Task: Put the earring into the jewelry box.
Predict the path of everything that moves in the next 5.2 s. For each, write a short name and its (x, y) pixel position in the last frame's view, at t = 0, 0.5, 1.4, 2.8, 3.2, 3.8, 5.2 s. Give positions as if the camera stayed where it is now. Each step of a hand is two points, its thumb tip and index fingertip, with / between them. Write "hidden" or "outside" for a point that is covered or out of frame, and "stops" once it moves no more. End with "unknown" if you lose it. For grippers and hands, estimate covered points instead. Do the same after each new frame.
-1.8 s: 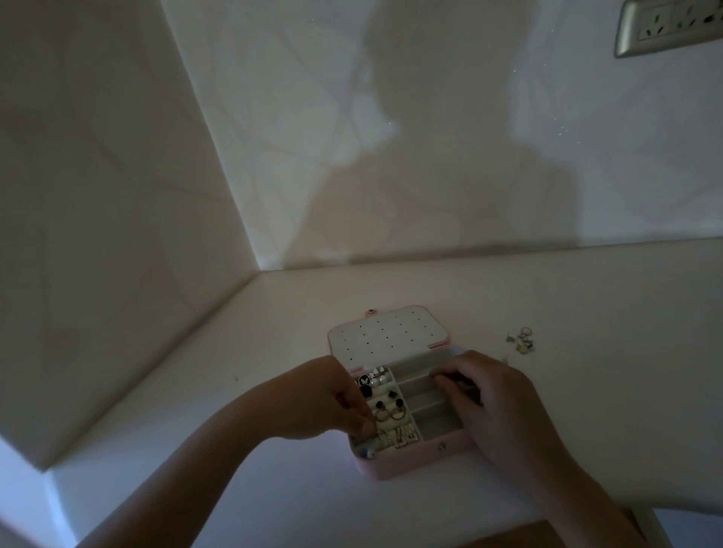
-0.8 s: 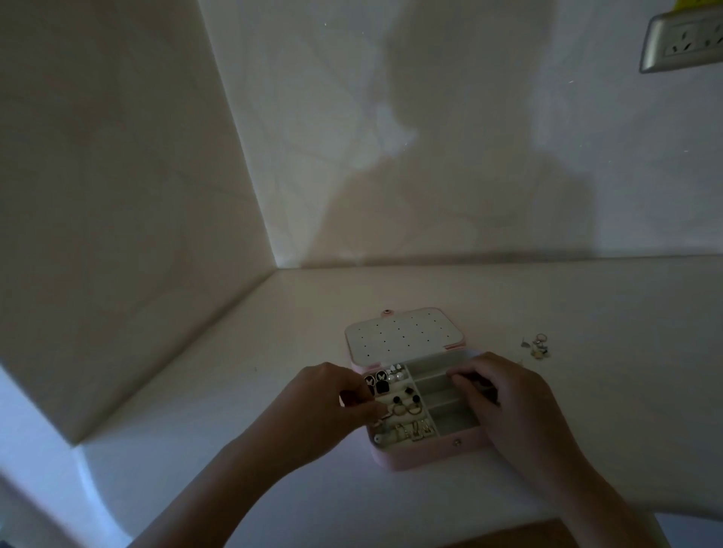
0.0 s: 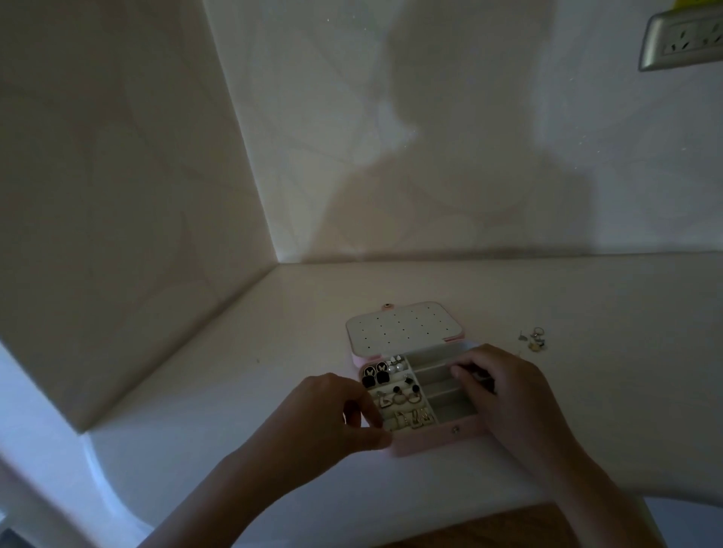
pink jewelry box: (423, 393) (423, 393) (423, 393) (421, 379) (421, 370) stops
left hand: (399, 430)/(386, 424) (375, 411)/(373, 413) (379, 412)/(397, 402) (392, 436)/(393, 362) (393, 421)/(394, 356) (398, 331)/(402, 319) (406, 318)/(409, 311)
right hand: (455, 370)/(445, 371) (456, 370)/(445, 371) (387, 457)/(375, 427) (489, 372)/(487, 361) (501, 358)/(495, 354) (420, 317)/(443, 302) (409, 318)/(441, 315)

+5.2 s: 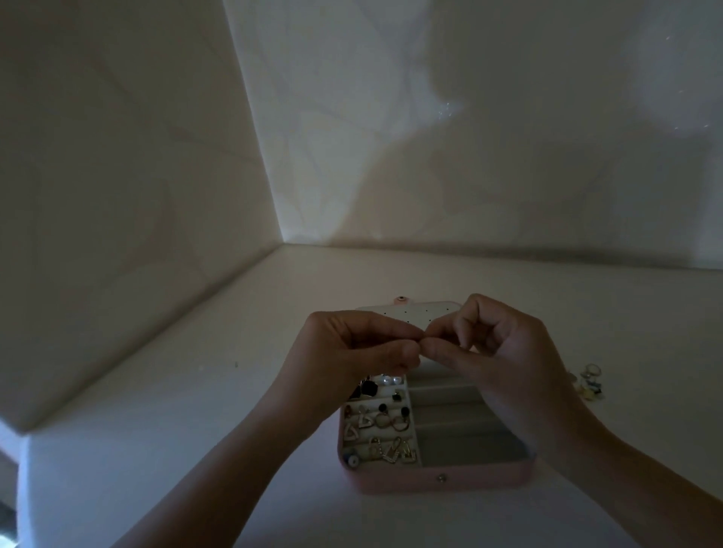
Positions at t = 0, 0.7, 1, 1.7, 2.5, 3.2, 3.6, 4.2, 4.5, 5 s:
dark red stud earring: (420, 341) (396, 394) (396, 395) (389, 389) (376, 391) (368, 400) stops
dark square stud earring: hidden hidden hidden hidden hidden hidden hidden (488, 311) (427, 346) (406, 364)
left hand: (415, 353)/(421, 340) (399, 387)/(396, 382) (400, 386)/(395, 387) (395, 388)/(389, 380) (376, 390)/(374, 390) (380, 361)/(382, 354) (380, 362)/(380, 350) (388, 355)/(391, 343) (422, 377)/(415, 362) (400, 356)/(409, 356)
right hand: (420, 349)/(465, 352) (427, 351)/(448, 354) (429, 353)/(449, 356) (442, 347)/(460, 351) (425, 401)/(378, 392) (569, 387)/(567, 372) (581, 401)/(574, 393) (495, 317)/(490, 317) (431, 347)/(424, 348) (415, 369)/(413, 365)

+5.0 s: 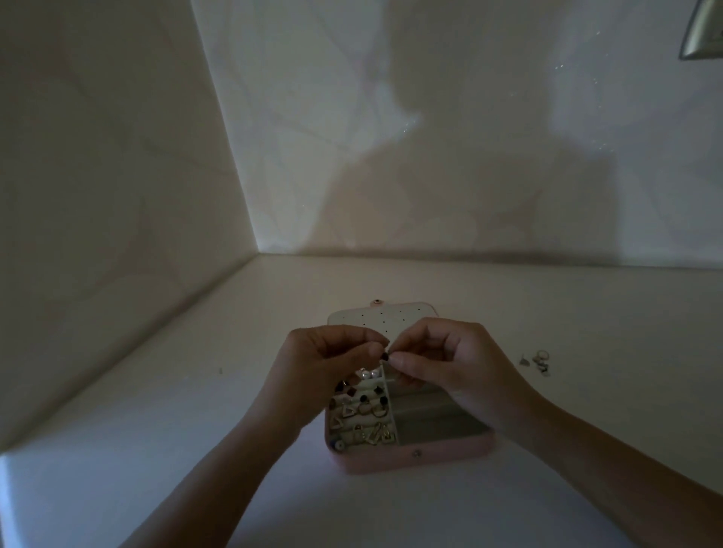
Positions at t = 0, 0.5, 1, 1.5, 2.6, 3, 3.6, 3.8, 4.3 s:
dark square stud earring: (385, 356) (370, 388) (372, 384) (370, 384) (372, 384) (370, 382) (374, 382) (373, 379) (350, 379)
left hand: (380, 349)/(387, 349) (371, 375)/(378, 380) (375, 375)/(372, 373) (369, 375)/(369, 373) (373, 370)/(369, 374) (372, 374)/(361, 382) (378, 373)/(364, 376) (376, 371)/(366, 377) (350, 376)/(346, 376)
right hand: (393, 360)/(391, 357) (416, 341)/(407, 345) (417, 342)/(408, 346) (383, 393)/(367, 389) (386, 391)/(370, 392) (386, 390)/(370, 393) (389, 387)/(375, 386) (387, 386)/(373, 385) (368, 392)/(350, 380)

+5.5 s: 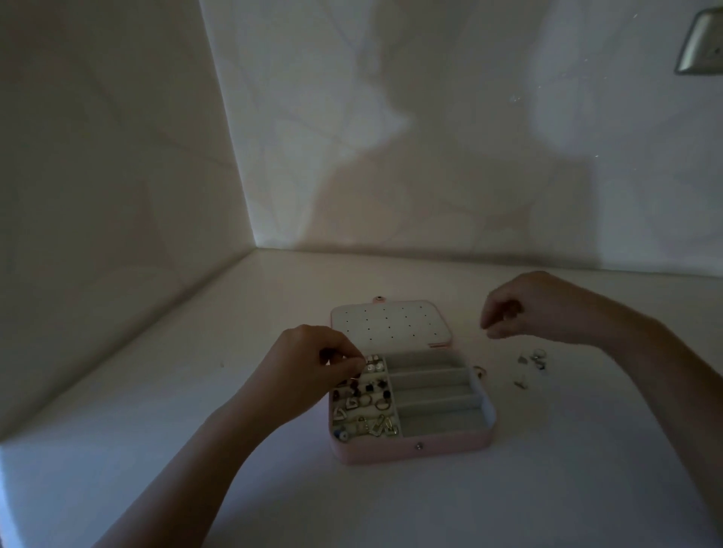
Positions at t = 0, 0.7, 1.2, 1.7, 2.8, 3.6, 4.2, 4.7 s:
small gold stud earring: (522, 359) (465, 331) (390, 356) (381, 370) (366, 433) (360, 433) stops
small bronze stud earring: (520, 385) (520, 385) (520, 385) (520, 385) (520, 385) (520, 385) (468, 325) (395, 359)
left hand: (364, 361)/(365, 365) (370, 349)/(376, 344) (388, 370)/(386, 364) (378, 373)/(381, 371) (367, 434)/(374, 429) (365, 431)/(342, 411) (376, 375)/(356, 374) (389, 369)/(391, 365)
right hand: (485, 340)/(483, 333) (465, 344)/(465, 331) (388, 368)/(388, 360) (381, 388)/(386, 373) (388, 428)/(371, 429) (520, 373)/(515, 363) (468, 341)/(470, 326) (400, 367)/(433, 356)

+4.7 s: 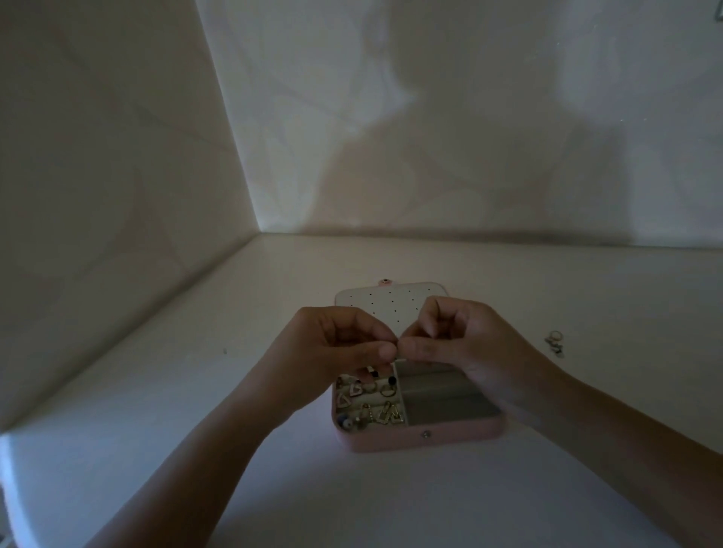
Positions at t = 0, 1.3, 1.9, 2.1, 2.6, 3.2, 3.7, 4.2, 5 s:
small bronze stud earring: (398, 345) (379, 416) (371, 420) stops
blue-gray bow earring: (556, 349) (556, 349) (556, 349) (556, 349) hidden hidden (471, 310) (401, 349) (393, 345)
left hand: (391, 355)/(394, 351) (382, 411)/(383, 411) (370, 400)/(351, 392) (368, 356)/(354, 356) (369, 353)/(369, 346) (369, 352)/(370, 348) (358, 328)/(365, 326) (388, 354)/(394, 344) (394, 349)/(394, 353)
right hand: (403, 353)/(438, 341) (410, 398)/(379, 415) (424, 353)/(404, 360) (500, 328)/(489, 323) (549, 364)/(550, 339) (516, 366)/(500, 344) (468, 324)/(460, 308) (400, 369)/(398, 341) (399, 354)/(384, 338)

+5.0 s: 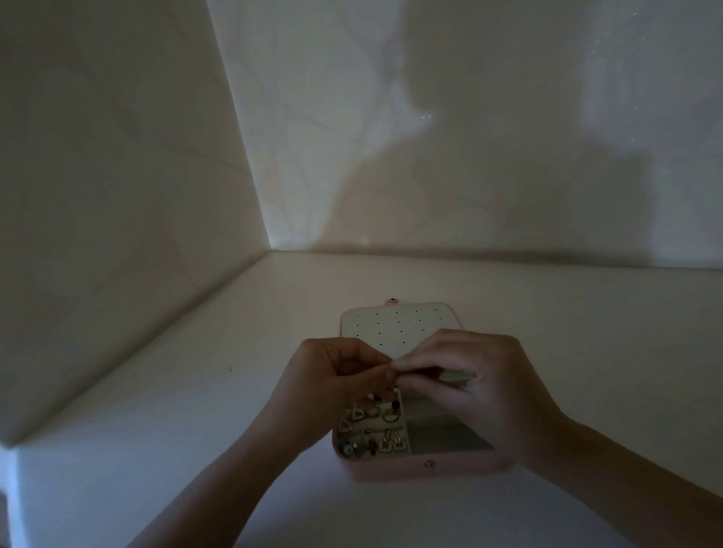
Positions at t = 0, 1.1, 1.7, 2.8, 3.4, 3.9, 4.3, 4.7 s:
blue-gray bow earring: (393, 369) (402, 367) (357, 366) (389, 418) (389, 413) (388, 410) (378, 411) (378, 411)
left hand: (396, 374)/(396, 377) (393, 347)/(414, 349) (355, 358)/(364, 351) (386, 416)/(390, 413) (387, 407)/(377, 403) (385, 400)/(367, 402) (376, 385)/(365, 414) (373, 383)/(363, 413)
right hand: (399, 380)/(385, 361) (403, 369)/(414, 360) (411, 397)/(386, 410) (426, 395)/(388, 416) (428, 397)/(390, 416) (428, 394)/(388, 416) (504, 330)/(482, 338) (501, 400)/(484, 374)

